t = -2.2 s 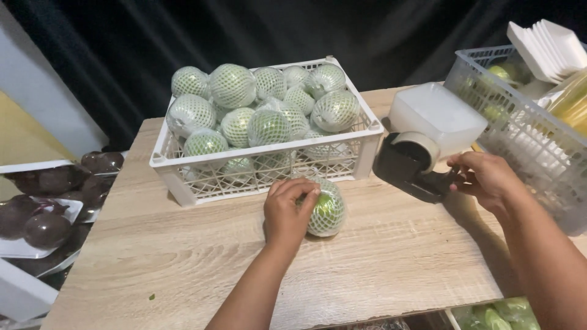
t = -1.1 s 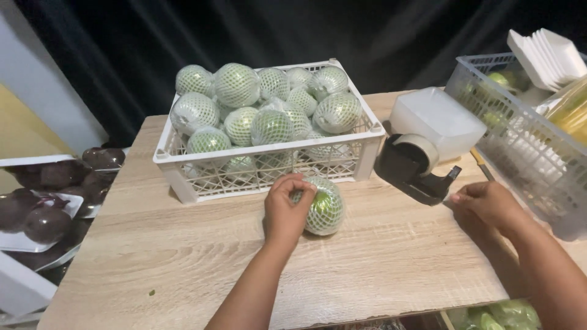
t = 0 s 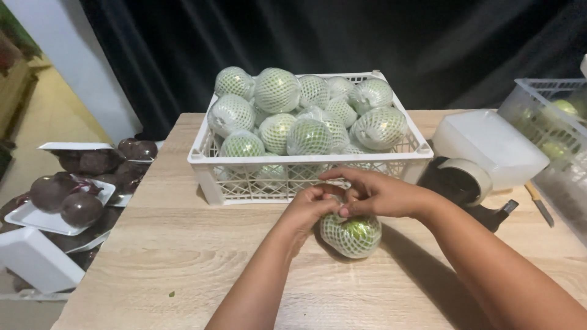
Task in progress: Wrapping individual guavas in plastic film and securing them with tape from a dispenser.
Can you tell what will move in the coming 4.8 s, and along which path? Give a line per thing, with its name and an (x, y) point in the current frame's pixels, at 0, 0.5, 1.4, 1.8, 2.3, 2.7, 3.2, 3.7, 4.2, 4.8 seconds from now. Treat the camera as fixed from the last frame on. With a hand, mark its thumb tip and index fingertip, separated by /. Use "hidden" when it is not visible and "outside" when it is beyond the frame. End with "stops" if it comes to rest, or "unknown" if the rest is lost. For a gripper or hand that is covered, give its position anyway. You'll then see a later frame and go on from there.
green guava in white foam net and plastic film: (350, 230) (352, 228) (354, 227) (362, 229) (368, 223) (362, 221) (366, 223) (366, 223) (364, 222) (370, 222)
left hand: (344, 213)/(344, 196) (339, 202)/(344, 195) (353, 213)/(332, 185) (368, 234)/(351, 199) (385, 274)/(356, 176) (373, 270)/(353, 180) (374, 262)/(365, 193) (375, 259)/(365, 192) (371, 257)/(358, 189) (377, 260)/(367, 191)
right hand: (342, 213)/(318, 176) (342, 215)/(322, 184) (359, 198)/(359, 191) (389, 199)/(369, 220) (365, 255)/(378, 194) (360, 257)/(378, 198) (376, 214)/(378, 208) (384, 213)/(387, 198) (404, 206)/(395, 210) (399, 200)/(395, 209)

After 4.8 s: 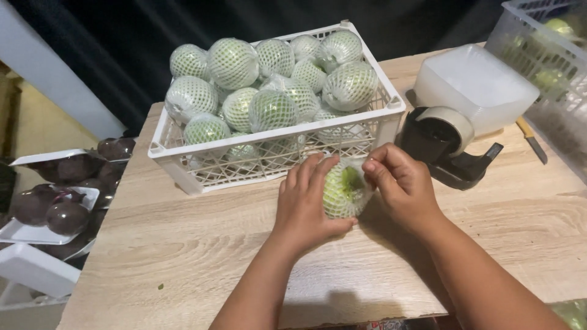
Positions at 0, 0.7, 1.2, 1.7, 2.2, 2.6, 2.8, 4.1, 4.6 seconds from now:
green guava in white foam net and plastic film: (341, 190) (342, 192) (344, 191) (342, 188) (347, 189) (347, 191) (346, 189) (352, 197) (347, 197)
left hand: (353, 227)/(336, 157) (350, 230)/(336, 160) (350, 228)/(335, 159) (351, 223)/(331, 157) (352, 229)/(335, 160) (352, 228)/(335, 160) (353, 230)/(334, 160) (355, 228)/(344, 168) (359, 232)/(334, 166)
right hand: (368, 162)/(366, 172) (368, 181)/(367, 147) (398, 157)/(391, 157) (380, 183)/(379, 185) (394, 158)/(401, 140) (385, 172)/(391, 147) (396, 159)/(412, 137) (365, 193)/(370, 195) (354, 187)/(357, 187)

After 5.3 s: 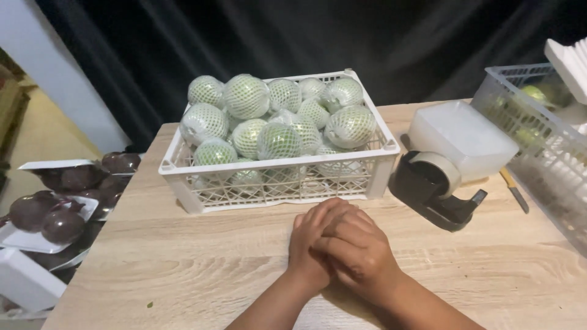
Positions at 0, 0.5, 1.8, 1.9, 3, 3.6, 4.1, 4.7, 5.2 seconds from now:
green guava in white foam net and plastic film: (334, 237) (322, 228) (328, 219) (344, 210) (354, 239) (329, 216) stops
left hand: (349, 233)/(353, 208) (296, 195)/(319, 191) (298, 191)/(308, 205) (311, 196)/(314, 215) (362, 265)/(344, 201) (324, 212)/(312, 189) (313, 202)/(306, 188) stops
right hand: (322, 247)/(315, 241) (312, 262)/(310, 209) (338, 255)/(339, 181) (371, 195)/(339, 188) (431, 185)/(401, 187) (464, 178)/(466, 188) (492, 190)/(500, 202) (490, 201)/(485, 204) (490, 210)/(493, 222)

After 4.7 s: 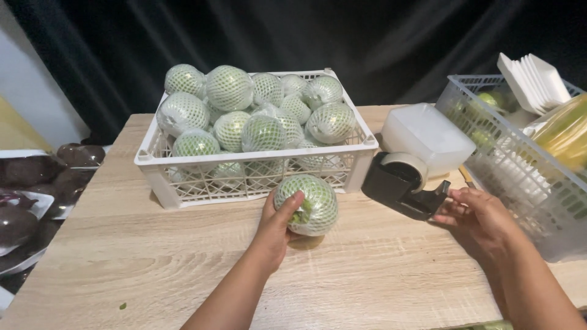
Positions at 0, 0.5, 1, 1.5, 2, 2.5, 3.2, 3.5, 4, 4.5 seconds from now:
green guava in white foam net and plastic film: (306, 205) (311, 207) (322, 220) (318, 218) (317, 220) (327, 221) (331, 183) (286, 89) (217, 118) (235, 119)
left hand: (300, 195)/(290, 183) (303, 197)/(292, 183) (328, 215)/(312, 188) (327, 213)/(314, 187) (312, 200)/(311, 185) (330, 233)/(313, 188) (277, 195)/(273, 160) (316, 199)/(306, 183) (323, 206)/(318, 199) (302, 190)/(298, 178)
right hand: (453, 194)/(449, 197) (453, 202)/(455, 213) (385, 233)/(380, 219) (335, 238)/(314, 196) (321, 220)/(295, 191) (338, 225)/(326, 164) (344, 192)/(332, 149) (286, 82)/(295, 63) (193, 126)/(198, 89) (307, 111)/(294, 100)

